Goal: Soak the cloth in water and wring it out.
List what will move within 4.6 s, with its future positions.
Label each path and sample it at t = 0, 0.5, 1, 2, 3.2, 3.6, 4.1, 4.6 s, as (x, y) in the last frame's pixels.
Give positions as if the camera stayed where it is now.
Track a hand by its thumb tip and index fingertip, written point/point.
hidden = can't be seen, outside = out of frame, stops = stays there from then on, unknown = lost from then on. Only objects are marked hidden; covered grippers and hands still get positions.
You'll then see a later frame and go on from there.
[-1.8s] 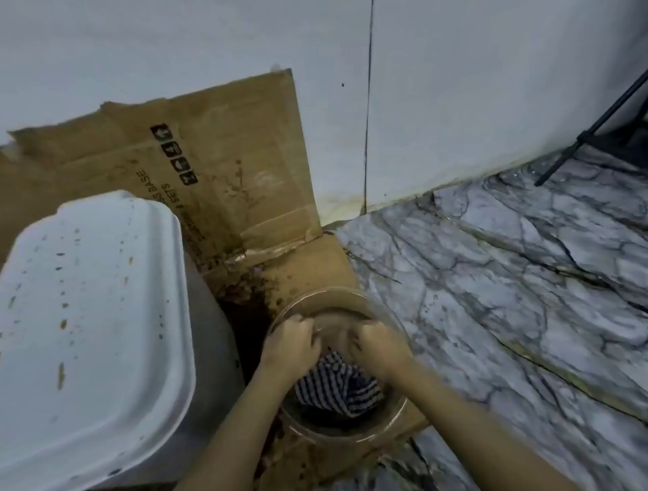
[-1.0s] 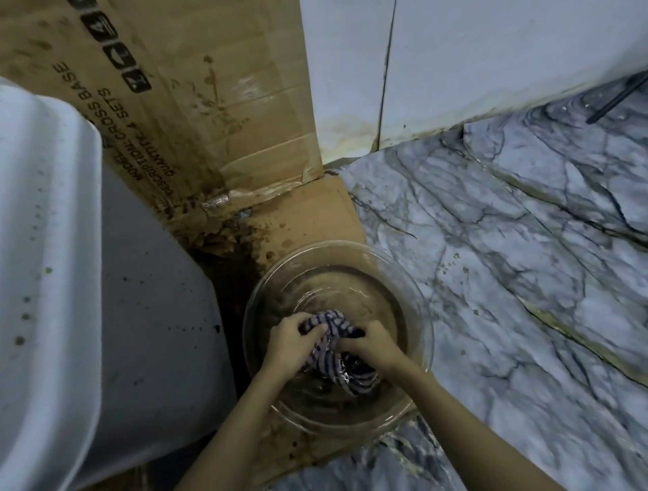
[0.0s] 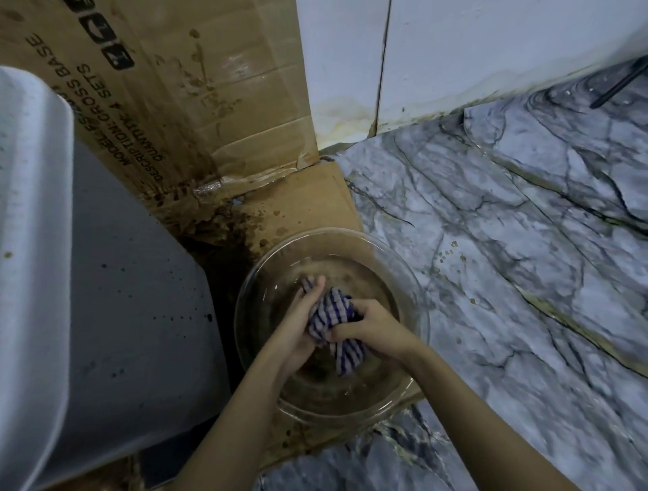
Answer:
blue and white checkered cloth: (334, 322) (328, 317) (330, 299) (334, 305) (344, 289) (351, 285) (347, 287) (354, 281)
left hand: (330, 280)/(335, 278) (309, 260)/(320, 262) (324, 266)/(331, 268) (339, 254)/(345, 286) (349, 251)/(358, 263) (358, 246)/(373, 250) (361, 243)/(356, 278) (352, 238)/(357, 262)
right hand: (327, 337)/(323, 325) (339, 312)/(309, 313) (335, 281)/(318, 299) (318, 336)/(318, 333) (331, 319)/(333, 313) (329, 302)/(326, 303) (326, 333)/(328, 323) (335, 305)/(352, 277)

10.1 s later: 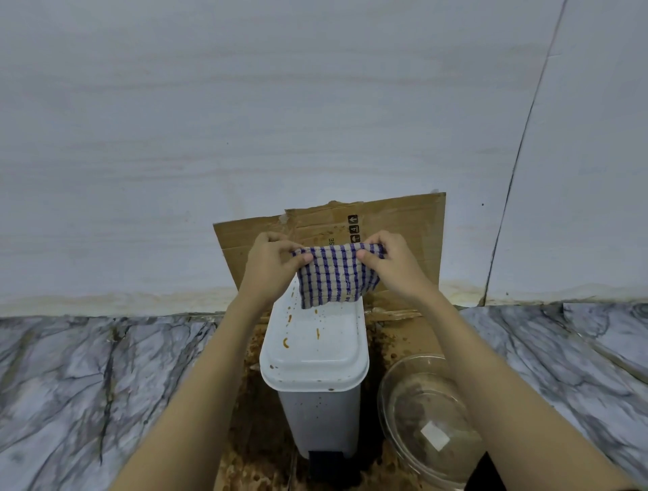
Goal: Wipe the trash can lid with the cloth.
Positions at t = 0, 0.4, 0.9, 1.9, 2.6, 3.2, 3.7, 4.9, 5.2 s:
blue and white checkered cloth: (335, 273) (349, 302) (334, 299) (326, 265) (344, 290) (349, 291) (353, 315) (360, 358) (359, 339)
left hand: (308, 249)/(304, 245) (325, 307)/(318, 316) (301, 295)/(293, 275) (300, 299)/(291, 278) stops
right hand: (356, 249)/(359, 251) (330, 276)/(340, 259) (319, 303)/(327, 282) (303, 260)/(309, 248) (340, 278)/(351, 263) (344, 276)/(347, 262) (351, 298)/(351, 282) (359, 329)/(357, 309) (355, 311)/(350, 294)

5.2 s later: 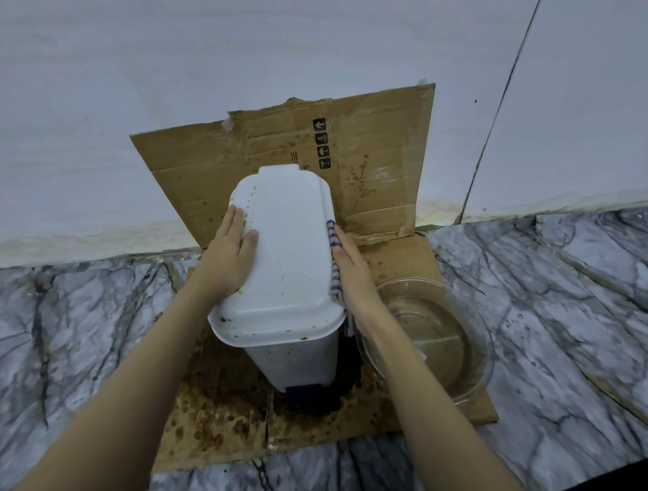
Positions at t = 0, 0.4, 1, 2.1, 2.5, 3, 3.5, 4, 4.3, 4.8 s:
blue and white checkered cloth: (337, 271) (326, 301) (318, 275) (335, 281) (319, 286) (286, 251) (296, 232) (290, 180) (288, 184) (263, 189)
left hand: (255, 227)/(241, 205) (254, 227)/(240, 205) (255, 228)/(239, 206) (256, 227)/(242, 206) (255, 227)/(241, 206) (252, 222)/(241, 205) (307, 224)/(288, 195) (294, 172)/(285, 154) (293, 173)/(287, 154) (268, 174)/(249, 156)
right hand: (331, 238)/(323, 216) (318, 297)/(329, 267) (290, 260)/(301, 247) (342, 278)/(341, 249) (310, 283)/(316, 256) (276, 211)/(271, 196) (326, 213)/(320, 204) (326, 214)/(323, 198) stops

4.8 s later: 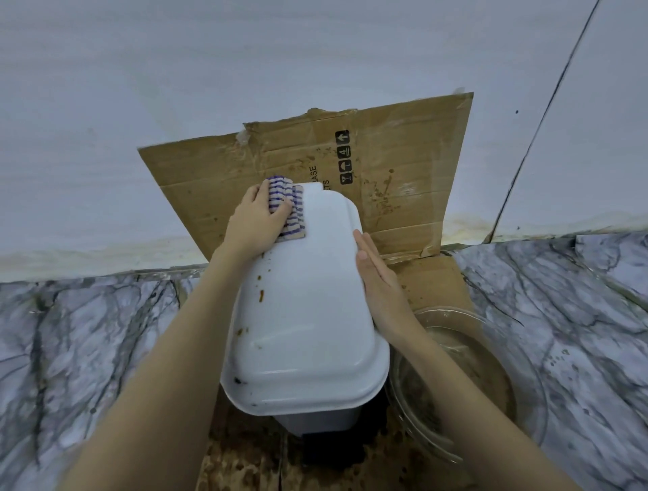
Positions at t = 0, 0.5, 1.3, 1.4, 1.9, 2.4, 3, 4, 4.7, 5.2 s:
blue and white checkered cloth: (281, 211) (267, 294) (266, 302) (263, 324) (321, 348) (270, 298) (251, 323) (244, 304) (312, 297) (277, 282)
left hand: (288, 195)/(267, 174) (279, 281)/(256, 235) (270, 291)/(252, 248) (267, 314)/(251, 264) (333, 358)/(323, 321) (277, 287)/(284, 257) (258, 372)/(256, 287) (281, 299)/(237, 263) (330, 298)/(301, 254) (295, 283)/(262, 242)

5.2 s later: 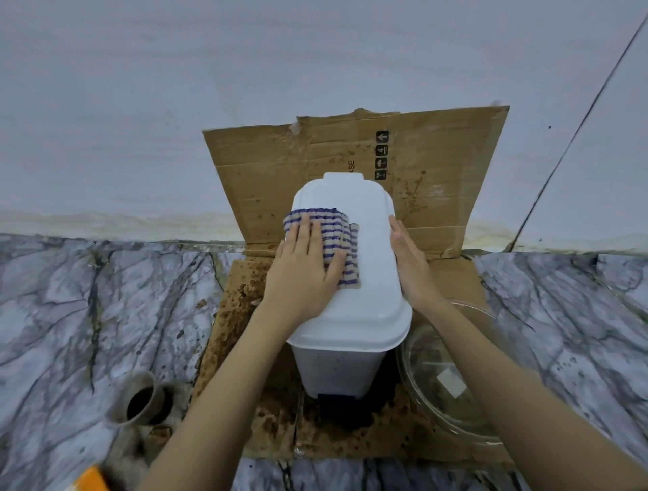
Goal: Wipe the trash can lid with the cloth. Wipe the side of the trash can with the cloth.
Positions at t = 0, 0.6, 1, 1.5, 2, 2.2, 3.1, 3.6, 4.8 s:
blue and white checkered cloth: (323, 247) (354, 233) (349, 227) (378, 230) (377, 217) (377, 196) (322, 205) (327, 252) (334, 280)
white pedal trash can with lid: (344, 280) (344, 280) (344, 280) (344, 280) (344, 280) (344, 280) (287, 280) (273, 281) (268, 284)
left hand: (339, 248)/(313, 214) (370, 239)/(348, 207) (325, 239)/(308, 214) (328, 246)/(309, 220) (330, 247)/(312, 220) (327, 247)/(309, 220) (303, 227)/(282, 201) (283, 234)/(246, 201) (262, 230)/(234, 206)
right hand: (394, 227)/(388, 213) (393, 228)/(389, 214) (365, 207)/(365, 185) (370, 227)/(380, 203) (370, 211)/(375, 191) (367, 189)/(377, 172) (326, 203)/(328, 187) (328, 247)/(329, 237) (331, 279)/(338, 267)

